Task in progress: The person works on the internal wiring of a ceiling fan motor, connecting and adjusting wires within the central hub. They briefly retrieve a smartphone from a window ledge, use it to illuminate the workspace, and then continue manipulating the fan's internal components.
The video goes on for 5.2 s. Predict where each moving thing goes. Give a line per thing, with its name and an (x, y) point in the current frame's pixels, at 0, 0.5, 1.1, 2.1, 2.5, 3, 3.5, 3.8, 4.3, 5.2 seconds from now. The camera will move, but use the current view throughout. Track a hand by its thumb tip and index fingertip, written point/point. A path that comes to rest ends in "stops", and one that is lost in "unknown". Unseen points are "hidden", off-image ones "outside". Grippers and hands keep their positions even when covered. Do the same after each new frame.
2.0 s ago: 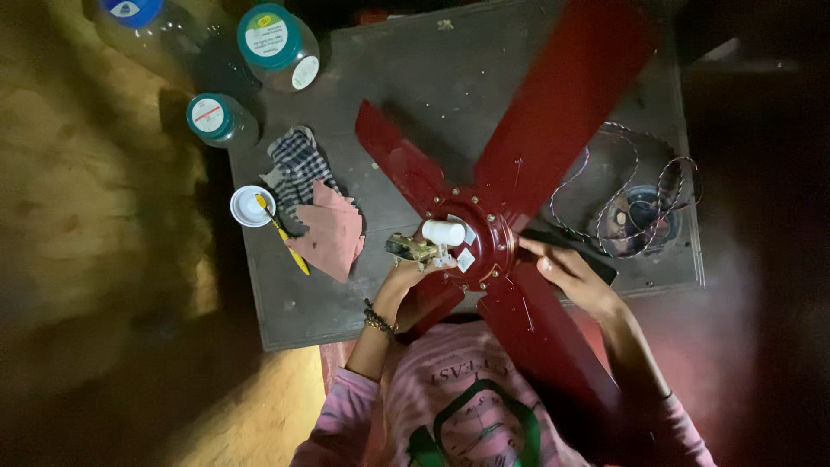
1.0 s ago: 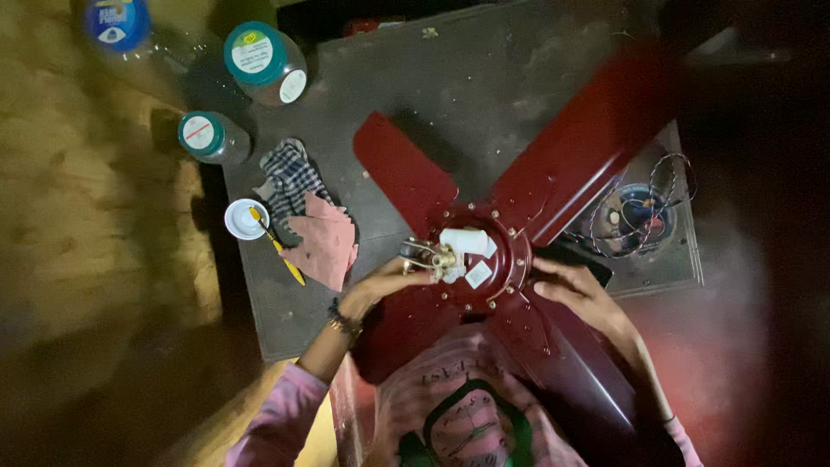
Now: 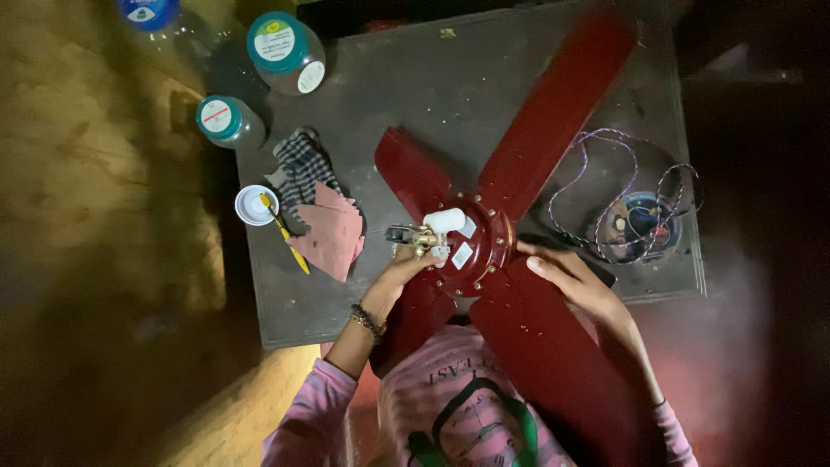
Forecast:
maroon four-blade ceiling fan: (469, 245) (471, 255) (475, 263) (461, 270) (466, 278) (456, 291) (444, 285) (438, 282) (429, 279) (431, 277)
black smartphone: (578, 259) (578, 259) (578, 259) (562, 270) (616, 281) (601, 289) (624, 287) (636, 288) (621, 282) (611, 295)
left hand: (441, 261)/(440, 243) (435, 268)/(435, 261) (428, 264)/(439, 272) (422, 268)/(427, 270) (418, 272)/(422, 272) (427, 278)/(430, 278) (420, 276)/(422, 273) stops
right hand: (533, 265)/(517, 247) (536, 274)/(515, 260) (537, 285)/(520, 269) (557, 297)/(584, 248) (613, 349)/(628, 248) (609, 360)/(592, 245) (623, 377)/(607, 251) (631, 370)/(621, 241) (618, 366)/(613, 226) (608, 367)/(605, 229)

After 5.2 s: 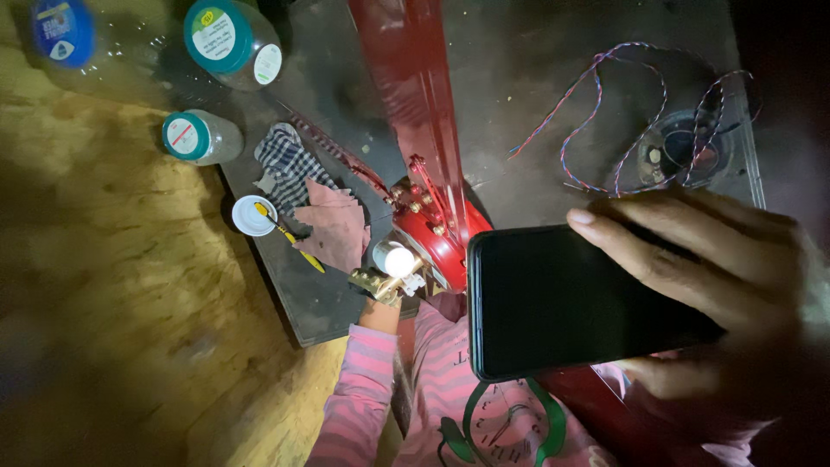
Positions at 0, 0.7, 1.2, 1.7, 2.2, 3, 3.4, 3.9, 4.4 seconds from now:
maroon four-blade ceiling fan: (438, 236) (422, 217) (431, 214) (435, 225) (432, 226) (435, 225) (437, 225) (440, 222) (449, 205)
black smartphone: (590, 301) (543, 216) (541, 199) (543, 226) (543, 226) (543, 226) (543, 226) (545, 217) (591, 186)
left hand: (424, 241)/(425, 230) (410, 239)/(413, 226) (394, 242)/(400, 229) (395, 236)/(403, 224) (406, 243)/(414, 233) (409, 238)/(413, 216) (412, 240)/(417, 225) (402, 240)/(407, 230) (409, 227)/(394, 212)
right hand: (602, 370)/(578, 212) (561, 233)/(579, 192) (552, 230)/(574, 181) (560, 236)/(552, 205) (516, 244)/(509, 232) (519, 245)/(512, 237) (519, 243)/(513, 234) (536, 246)/(553, 198) (591, 189)/(606, 175)

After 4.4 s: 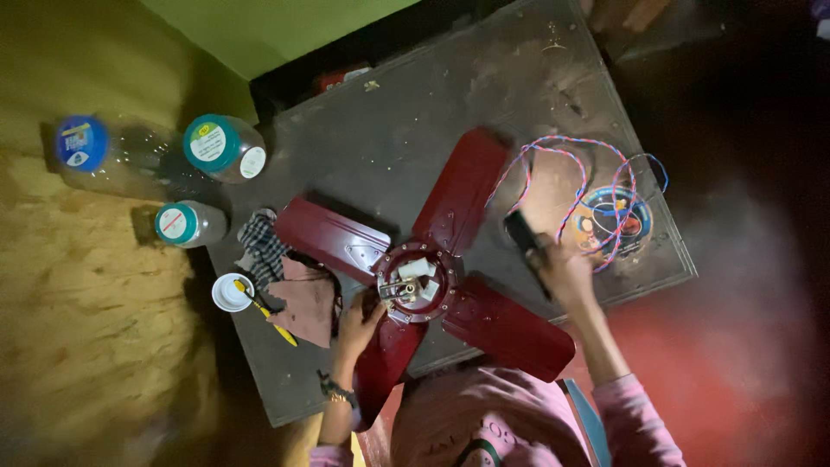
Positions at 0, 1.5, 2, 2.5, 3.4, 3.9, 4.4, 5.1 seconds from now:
maroon four-blade ceiling fan: (418, 282) (411, 271) (409, 283) (411, 286) (403, 291) (402, 285) (399, 283) (403, 275)
black smartphone: (529, 252) (510, 100) (513, 110) (513, 110) (513, 110) (516, 102) (497, 69) (260, 174)
twisted red and blue wire: (582, 192) (582, 192) (577, 197) (577, 201) (553, 218) (553, 221) (547, 214) (550, 198)
left hand: (383, 305)/(370, 293) (419, 295)/(386, 264) (413, 303)/(392, 275) (414, 303)/(393, 286) (428, 296)/(425, 293) (429, 291)/(426, 290) (430, 287)/(427, 288) (442, 283)/(437, 279)
right hand: (531, 254)/(541, 242) (506, 136)/(505, 130) (465, 242)/(465, 235) (470, 266)/(469, 259) (439, 287)/(436, 277) (521, 126)/(530, 77) (516, 74)/(519, 56) (283, 164)/(274, 155)

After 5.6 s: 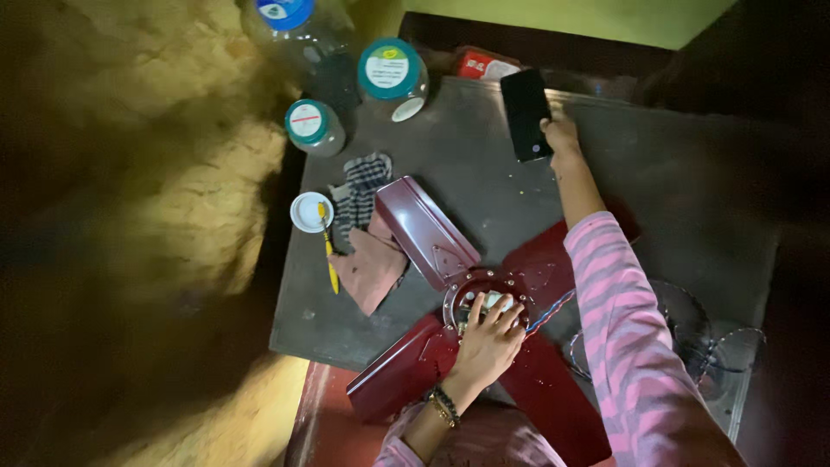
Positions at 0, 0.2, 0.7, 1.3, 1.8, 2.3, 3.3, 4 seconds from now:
maroon four-blade ceiling fan: (486, 305) (487, 303) (487, 304) (487, 298) (488, 309) (496, 325) (517, 336) (514, 335)
black smartphone: (527, 115) (575, 115) (686, 142) (692, 138) (699, 168) (699, 168) hidden hidden
twisted red and blue wire: (577, 337) (581, 336) (611, 310) (613, 311) (675, 344) (670, 362) (697, 375) (700, 378)
left hand: (520, 340)/(516, 333) (520, 341)/(515, 334) (515, 338)/(512, 332) (513, 334)/(508, 329) (516, 336)/(512, 334) (513, 348)/(508, 344) (503, 355)/(485, 316) (500, 356)/(480, 315)
right hand: (540, 119)/(536, 116) (587, 118)/(582, 112) (658, 147)/(709, 137) (670, 148)/(726, 144) (531, 349)/(533, 327) (540, 353)/(543, 348) (532, 350)/(531, 345) (533, 353)/(534, 348)

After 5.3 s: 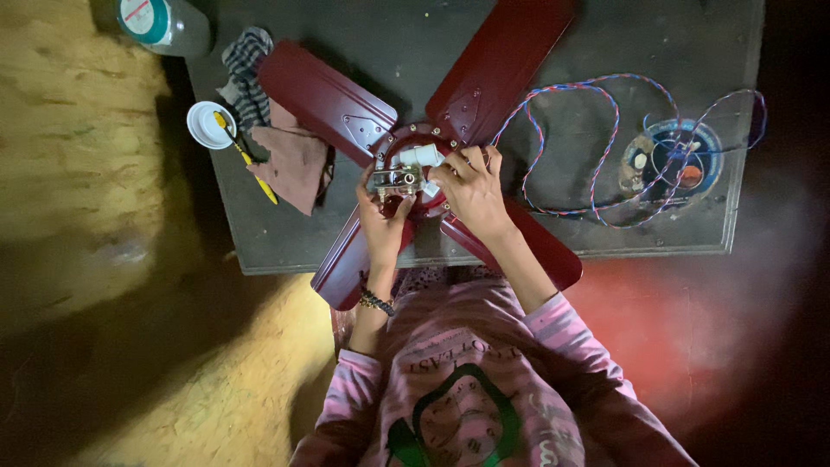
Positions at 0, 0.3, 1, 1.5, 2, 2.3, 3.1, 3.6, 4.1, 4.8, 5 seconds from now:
left hand: (413, 198)/(375, 167) (412, 198)/(377, 168) (414, 202)/(375, 168) (416, 199)/(380, 169) (414, 198)/(379, 168) (415, 197)/(380, 167) (412, 200)/(377, 168) (406, 216)/(376, 195) (414, 213)/(404, 209) (422, 219)/(412, 218) (429, 217)/(417, 200)
right hand: (439, 181)/(435, 177) (440, 183)/(435, 180) (431, 188)/(430, 183) (431, 186)/(430, 183) (434, 191)/(427, 186) (430, 189)/(429, 183) (429, 191)/(431, 181) (510, 187)/(512, 180) (433, 193)/(433, 186) (447, 200)/(447, 185) (440, 199)/(443, 193)

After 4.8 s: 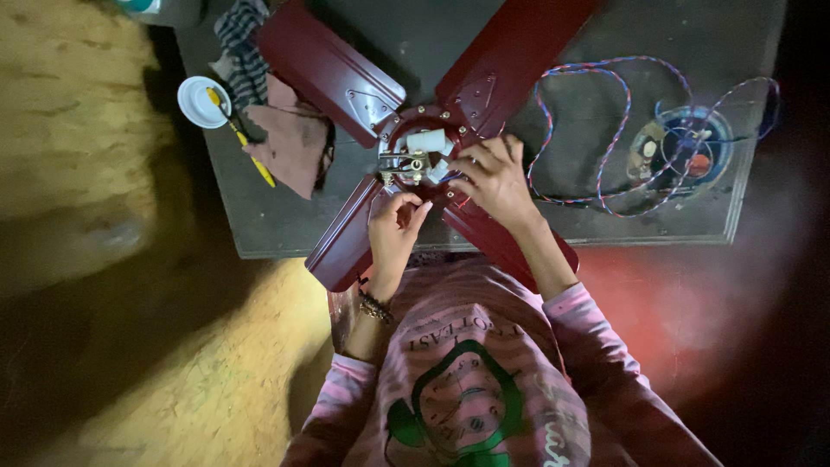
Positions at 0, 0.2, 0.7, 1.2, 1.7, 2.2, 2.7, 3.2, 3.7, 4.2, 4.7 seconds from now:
small dark screwdriver: (577, 201) (577, 201) (577, 201) (574, 194) (571, 188) (569, 182) (577, 185) (610, 148) (483, 170) (468, 170) (468, 168)
left hand: (427, 203)/(418, 202) (435, 201)/(423, 184) (436, 194)/(434, 190) (438, 198)/(434, 194) (433, 199)/(430, 194) (443, 198)/(439, 194) (442, 194)/(438, 190) (443, 193)/(440, 186) (441, 195)/(437, 193) stops
right hand: (453, 183)/(454, 168) (446, 183)/(450, 176) (452, 190)/(457, 181) (535, 189)/(536, 183) (559, 188)/(566, 182) (547, 182)/(566, 167) (572, 189)/(585, 190) (591, 142)/(593, 142) (462, 175)/(463, 163) (452, 176)/(451, 167) (454, 173)/(454, 163)

